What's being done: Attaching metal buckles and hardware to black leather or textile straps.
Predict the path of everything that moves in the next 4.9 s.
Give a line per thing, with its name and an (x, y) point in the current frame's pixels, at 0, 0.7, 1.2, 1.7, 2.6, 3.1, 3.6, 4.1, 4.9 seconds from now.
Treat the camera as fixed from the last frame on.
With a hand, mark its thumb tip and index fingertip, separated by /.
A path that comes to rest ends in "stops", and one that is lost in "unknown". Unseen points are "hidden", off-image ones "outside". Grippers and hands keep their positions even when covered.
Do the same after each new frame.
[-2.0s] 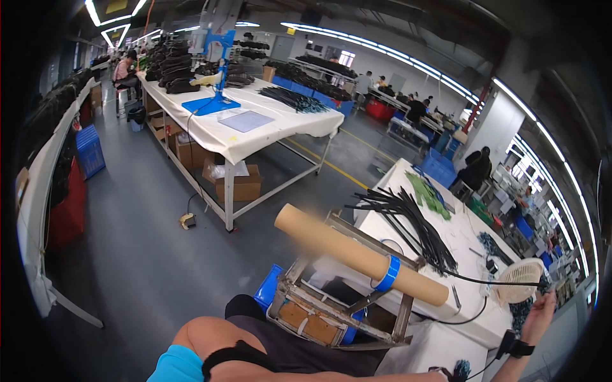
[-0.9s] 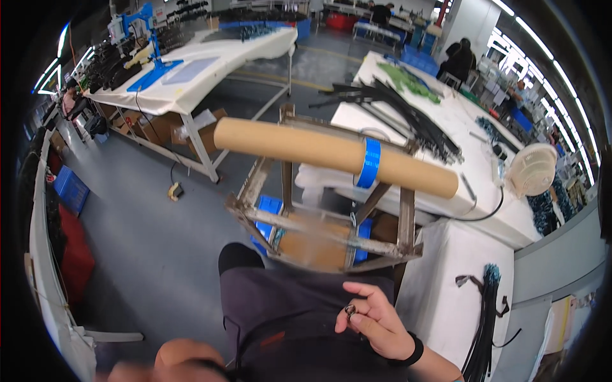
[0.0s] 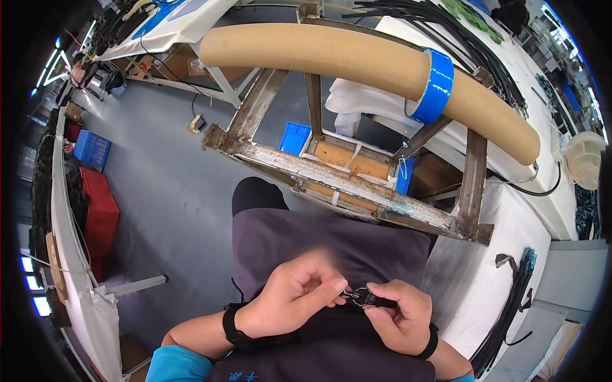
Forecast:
black strap with metal snap hook: (369, 298) (367, 299) (363, 307) (367, 297) (384, 270) (379, 271) (382, 280) (367, 280) (380, 277)
left hand: (338, 287)/(331, 286) (337, 286)/(329, 286) (335, 296)/(327, 294) (339, 279)/(335, 280) (360, 274)/(366, 267) (353, 296)/(355, 275) (366, 275)/(367, 267) (360, 263)/(359, 239) (361, 284)/(365, 272)
right hand: (361, 314)/(370, 288) (380, 301)/(382, 296) (381, 300)/(374, 282) (360, 310)/(365, 290) (380, 281)/(390, 259) (372, 282)/(380, 260) (368, 283)/(378, 269) (362, 290)/(377, 272) (376, 282)/(380, 278)

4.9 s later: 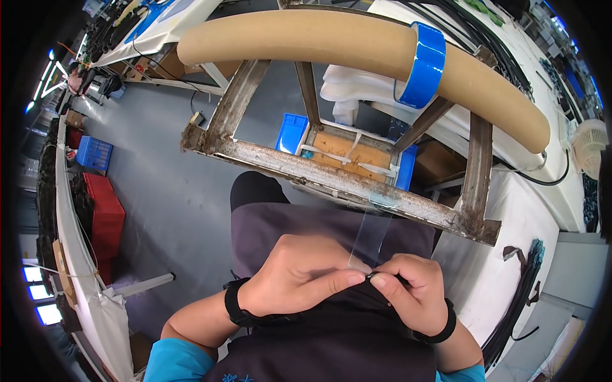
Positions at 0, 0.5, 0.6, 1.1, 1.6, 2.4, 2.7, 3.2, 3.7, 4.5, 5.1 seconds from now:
black strap with metal snap hook: (375, 277) (373, 279) (370, 277) (372, 283) (376, 277) (373, 283) (378, 283) (371, 277) (370, 282) (371, 286) (387, 297)
metal thread snips: hidden hidden hidden hidden hidden hidden hidden hidden hidden (548, 140) (542, 129)
left hand: (354, 285)/(359, 273) (345, 266)/(345, 265) (346, 265)/(346, 266) (358, 262)/(360, 252) (356, 270)/(360, 266) (354, 268)/(359, 262) (354, 271)/(361, 269) (351, 276)/(355, 269) (353, 264)/(361, 259) (331, 271)/(333, 265) (347, 300)/(355, 285)
right hand: (372, 282)/(376, 278) (401, 285)/(397, 284) (402, 280)/(405, 264) (357, 292)/(370, 271) (368, 285)/(378, 276) (363, 292)/(373, 276) (368, 290)/(377, 279) (371, 283)/(377, 274) (364, 293)/(375, 278) (489, 243)/(480, 240) (543, 140)/(543, 139)

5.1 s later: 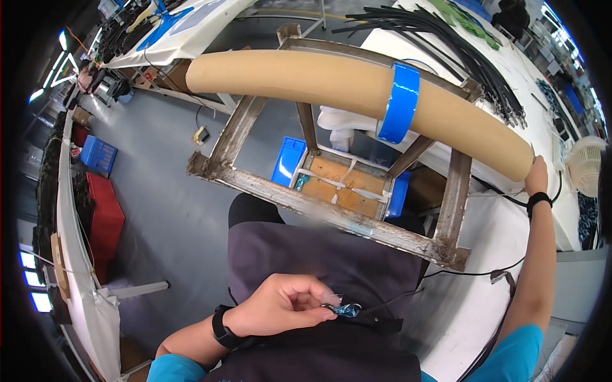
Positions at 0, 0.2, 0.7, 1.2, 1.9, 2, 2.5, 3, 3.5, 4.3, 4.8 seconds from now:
black strap with metal snap hook: (363, 314) (359, 314) (352, 316) (341, 317) (359, 307) (384, 309) outside (506, 349) (509, 304) hidden hidden
metal thread snips: (533, 153) (533, 185) (353, 305) (353, 319) (383, 304) (414, 307) hidden (547, 312) hidden hidden hidden
left hand: (327, 315)/(335, 303) (325, 314)/(335, 302) (329, 314)/(337, 305) (320, 315)/(329, 306) (296, 284)/(334, 273) (310, 290)/(338, 274) (312, 255)/(328, 258) (309, 256)/(323, 256) (315, 260)/(327, 254) (310, 249)/(321, 248) (314, 250)/(325, 247)
right hand: (534, 163)/(534, 162) (527, 198)/(526, 196) (369, 308)/(369, 302) (343, 340)/(356, 300) (372, 309)/(365, 307) (396, 310)/(389, 302) unknown

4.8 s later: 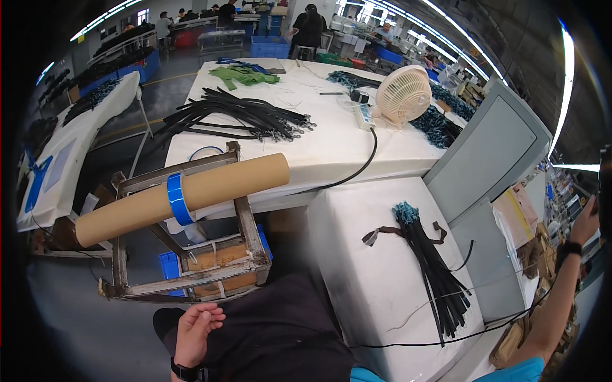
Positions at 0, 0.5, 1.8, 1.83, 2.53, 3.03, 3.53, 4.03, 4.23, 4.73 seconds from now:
black strap with metal snap hook: hidden hidden (277, 113) (279, 113) (359, 308) (253, 333) (252, 347) (241, 347) (250, 341) (253, 333)
left hand: (205, 311)/(212, 306) (202, 313)/(209, 307) (189, 322)/(193, 315) (188, 324)/(193, 317) (256, 333)/(260, 317) (267, 346)/(276, 352) (247, 357)/(244, 334) (247, 350)/(244, 349) (242, 343)/(236, 340) (210, 317)/(217, 311)
right hand: (592, 197)/(596, 198) outside (302, 131)/(308, 131) (307, 129)/(312, 131) (349, 297)/(359, 291) (265, 348)/(246, 325) (259, 355)/(259, 360) (272, 350)/(254, 322) (254, 358)/(243, 333) (258, 341)/(247, 325)

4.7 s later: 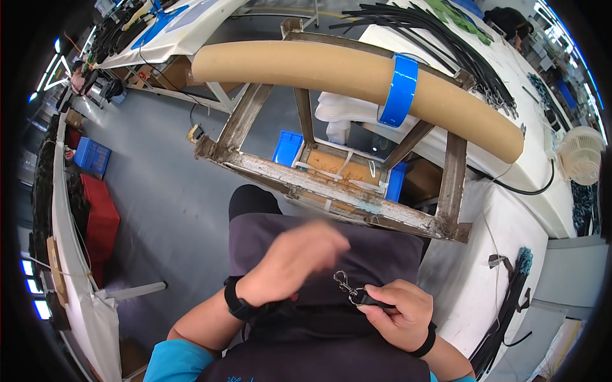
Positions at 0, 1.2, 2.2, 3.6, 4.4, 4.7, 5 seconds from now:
black strap with metal snap hook: (365, 298) (354, 283) (356, 290) (362, 288) (367, 286) (364, 290) (369, 293)
left hand: (330, 251)/(339, 246) (334, 303)/(329, 284) (341, 283)/(329, 268) (352, 272)/(358, 267) (342, 288)/(341, 281) (340, 285)/(344, 280) (349, 278)/(357, 271)
right hand: (359, 308)/(367, 288) (357, 292)/(358, 273) (345, 299)/(351, 284) (354, 298)/(364, 278) (381, 270)/(377, 279) (363, 297)/(375, 269) (354, 300)/(367, 280)

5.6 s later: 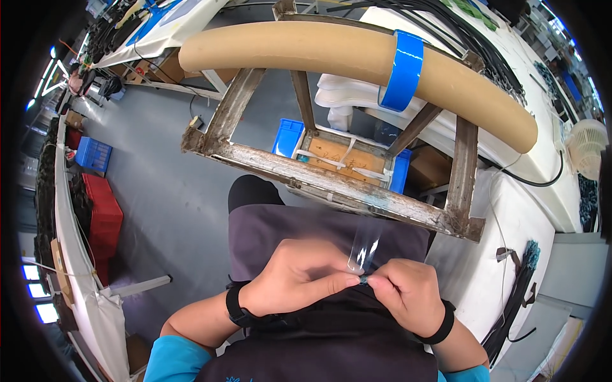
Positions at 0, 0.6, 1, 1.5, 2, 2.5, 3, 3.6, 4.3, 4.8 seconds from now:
black strap with metal snap hook: (367, 281) (355, 285) (371, 285) (362, 287) (360, 282) (362, 279) (365, 279) (368, 280) (376, 274) (363, 280)
metal thread snips: hidden hidden hidden hidden hidden hidden (542, 110) (521, 114) (532, 238) (334, 269)
left hand: (349, 281)/(353, 273) (347, 276)/(352, 273) (345, 286)/(351, 272) (352, 270)/(357, 273) (347, 289)/(355, 272) (345, 289)/(353, 269) (337, 279)/(341, 265) (339, 276)/(340, 267) (348, 276)/(356, 263) (348, 286)/(351, 277)
right hand: (367, 282)/(378, 280) (359, 300)/(362, 283) (360, 300)/(367, 274) (360, 292)/(366, 280) (367, 281)/(366, 289) (362, 284)/(365, 270) (365, 288)/(371, 263) (518, 112)/(528, 120) (544, 242)/(529, 229) (369, 272)/(378, 268)

